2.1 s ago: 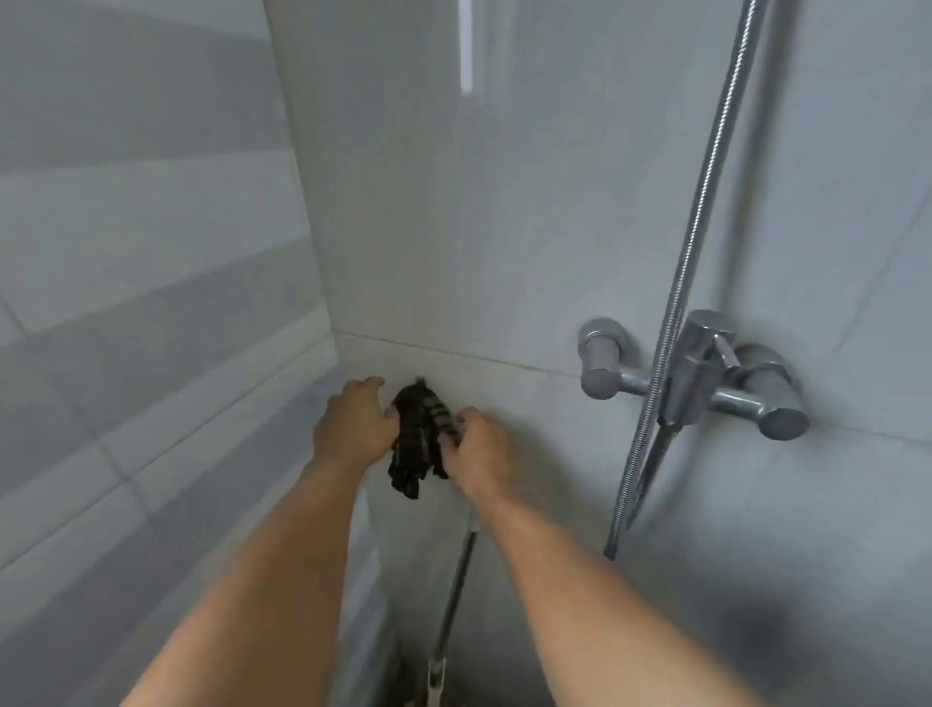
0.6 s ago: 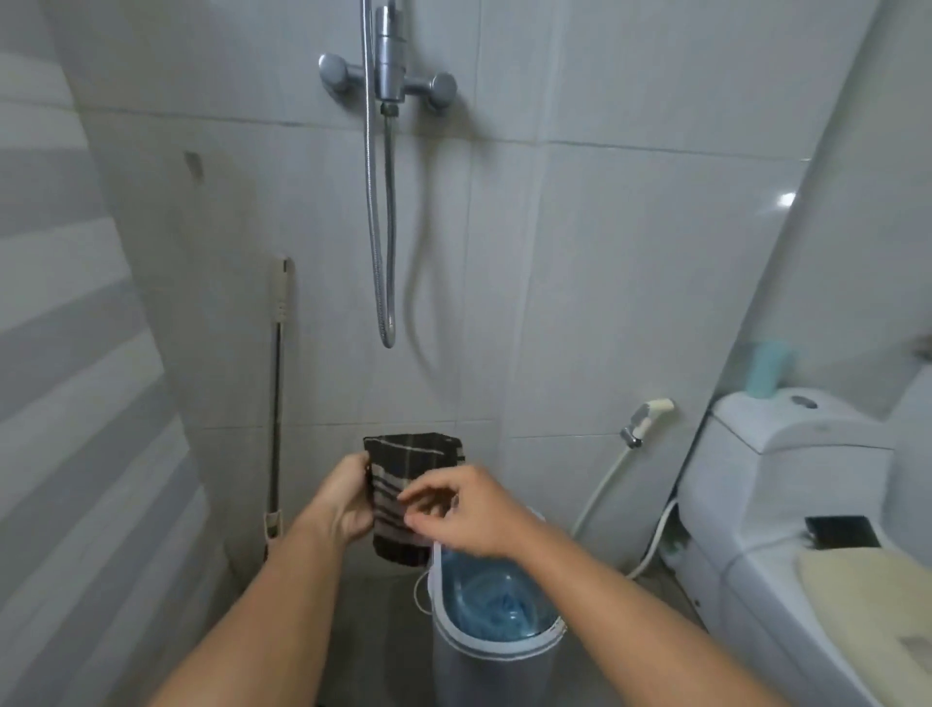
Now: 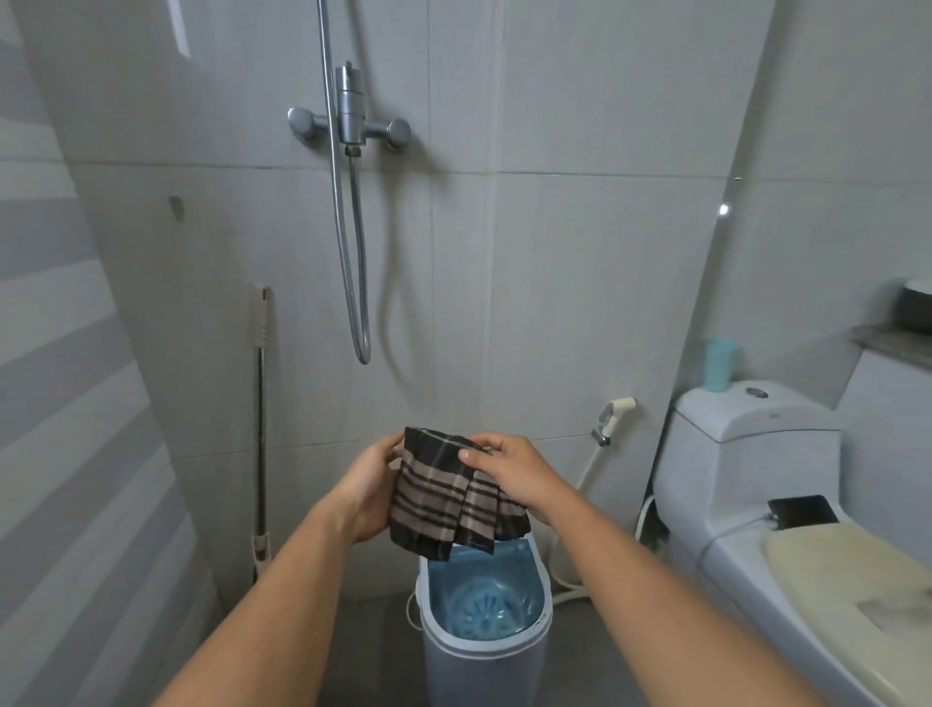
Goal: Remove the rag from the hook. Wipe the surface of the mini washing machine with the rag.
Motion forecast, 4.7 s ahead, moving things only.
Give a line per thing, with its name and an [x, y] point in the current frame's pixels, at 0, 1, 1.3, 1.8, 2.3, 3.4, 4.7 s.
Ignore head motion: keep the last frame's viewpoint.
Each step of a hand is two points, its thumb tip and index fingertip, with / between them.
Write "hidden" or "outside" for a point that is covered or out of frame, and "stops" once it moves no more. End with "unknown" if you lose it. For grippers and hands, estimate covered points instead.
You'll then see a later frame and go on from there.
dark plaid rag: [449, 496] [469, 503] [470, 526] [483, 615] [428, 499] [428, 515] [435, 501]
left hand: [415, 436]/[439, 455] [457, 446]/[484, 468] [475, 450]/[493, 472] [416, 526]/[418, 572] [409, 592]/[405, 599] [415, 594]/[423, 589] [414, 593]/[420, 577]
right hand: [461, 458]/[456, 447] [469, 467]/[469, 464] [468, 469]/[463, 456] [492, 578]/[468, 596] [429, 506]/[433, 495] [432, 523]/[437, 507] [438, 508]/[439, 494]

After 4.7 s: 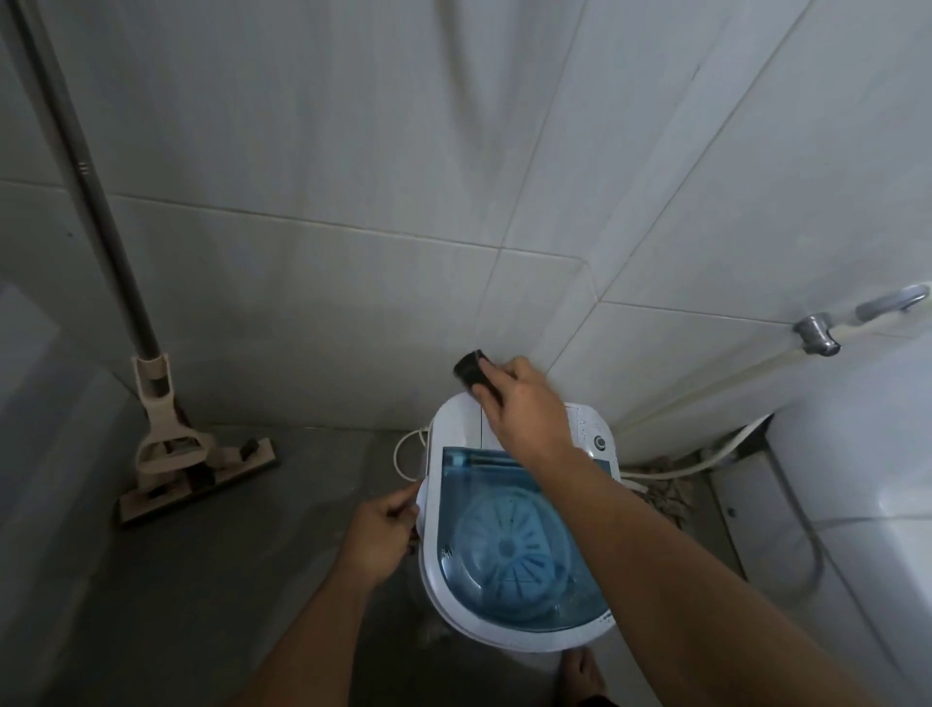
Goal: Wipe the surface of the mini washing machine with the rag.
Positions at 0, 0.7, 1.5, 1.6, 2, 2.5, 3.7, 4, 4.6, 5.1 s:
dark plaid rag: [473, 372] [453, 412] [461, 374] [477, 378] [430, 423] [425, 440] [561, 376] [562, 422] [569, 442] [593, 397]
right hand: [477, 389]/[482, 360] [466, 427]/[463, 398] [470, 394]/[472, 366] [476, 395]/[487, 368] [439, 443]/[439, 415] [438, 454]/[432, 432] [568, 392]/[572, 374] [569, 444]/[569, 424] [578, 465]/[574, 448] [601, 403]/[600, 401]

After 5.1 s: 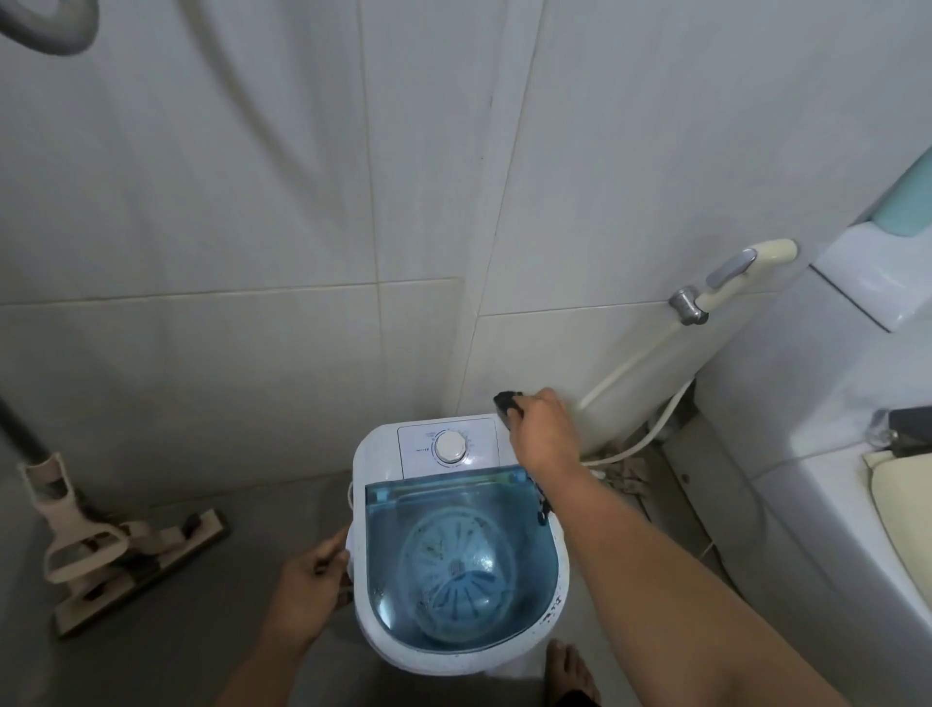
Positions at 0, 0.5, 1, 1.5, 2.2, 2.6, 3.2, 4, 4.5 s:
dark plaid rag: [507, 404] [542, 461] [555, 428] [530, 413] [543, 463] [563, 600] [562, 587] [455, 675] [374, 624]
right hand: [513, 409]/[515, 406] [547, 468]/[548, 457] [557, 438]/[554, 424] [542, 425]/[535, 411] [553, 478]/[545, 454] [576, 627]/[564, 590] [553, 612]/[562, 573] outside/[454, 667] [388, 659]/[377, 616]

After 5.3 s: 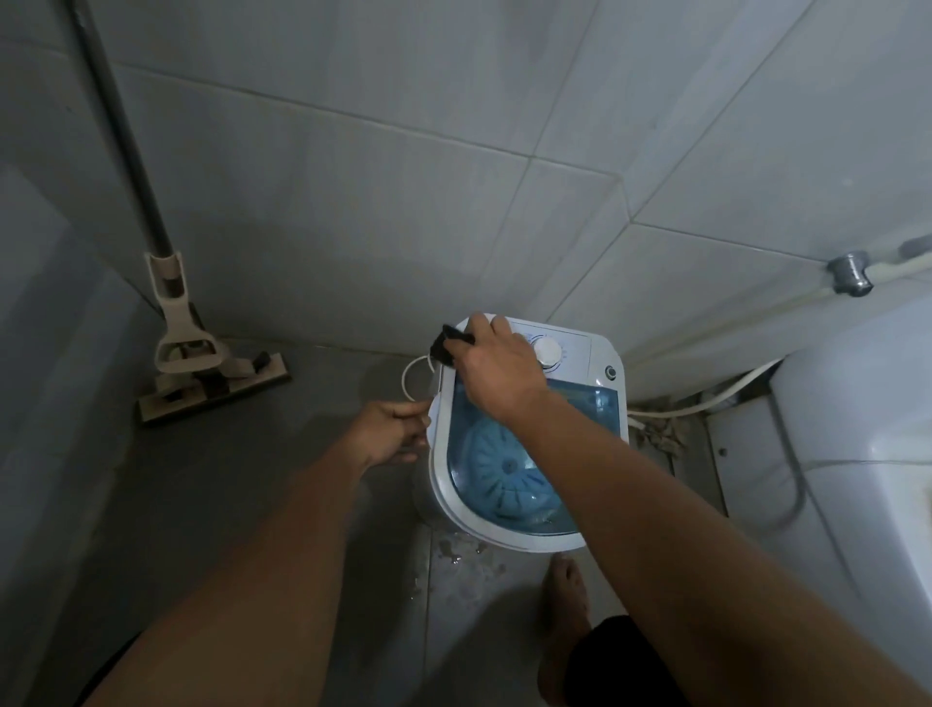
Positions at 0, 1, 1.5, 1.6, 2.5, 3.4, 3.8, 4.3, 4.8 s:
dark plaid rag: [449, 346] [548, 402] [547, 417] [521, 426] [564, 497] [578, 504] [460, 459] [562, 385] [456, 319]
right hand: [468, 362]/[453, 340] [558, 425]/[552, 393] [549, 444]/[552, 418] [527, 455]/[526, 426] [564, 528]/[566, 495] [570, 536]/[575, 504] [462, 476]/[456, 452] [554, 412]/[563, 386] [463, 342]/[460, 316]

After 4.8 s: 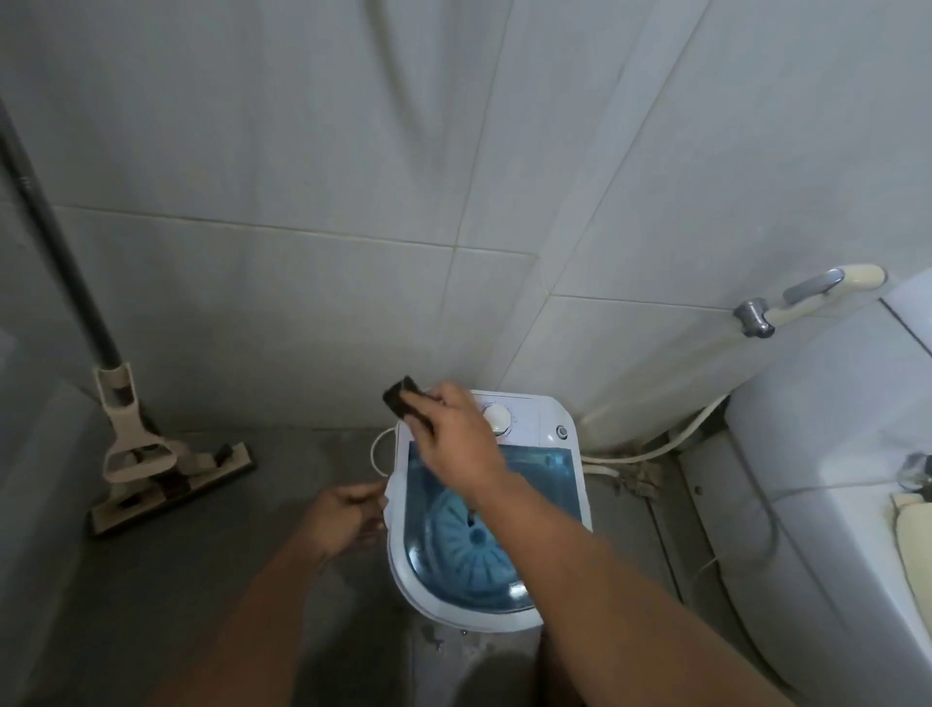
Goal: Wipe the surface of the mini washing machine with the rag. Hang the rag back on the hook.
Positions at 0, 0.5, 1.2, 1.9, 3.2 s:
dark plaid rag: [402, 398] [401, 414] [421, 581] [568, 473] hidden
left hand: [387, 499]/[397, 487] [386, 497]/[395, 482] [386, 498]/[390, 494] [485, 381]/[497, 222] unknown
right hand: [411, 419]/[406, 394] [420, 443]/[405, 414] [437, 598]/[418, 569] [568, 314]/[642, 33] unknown

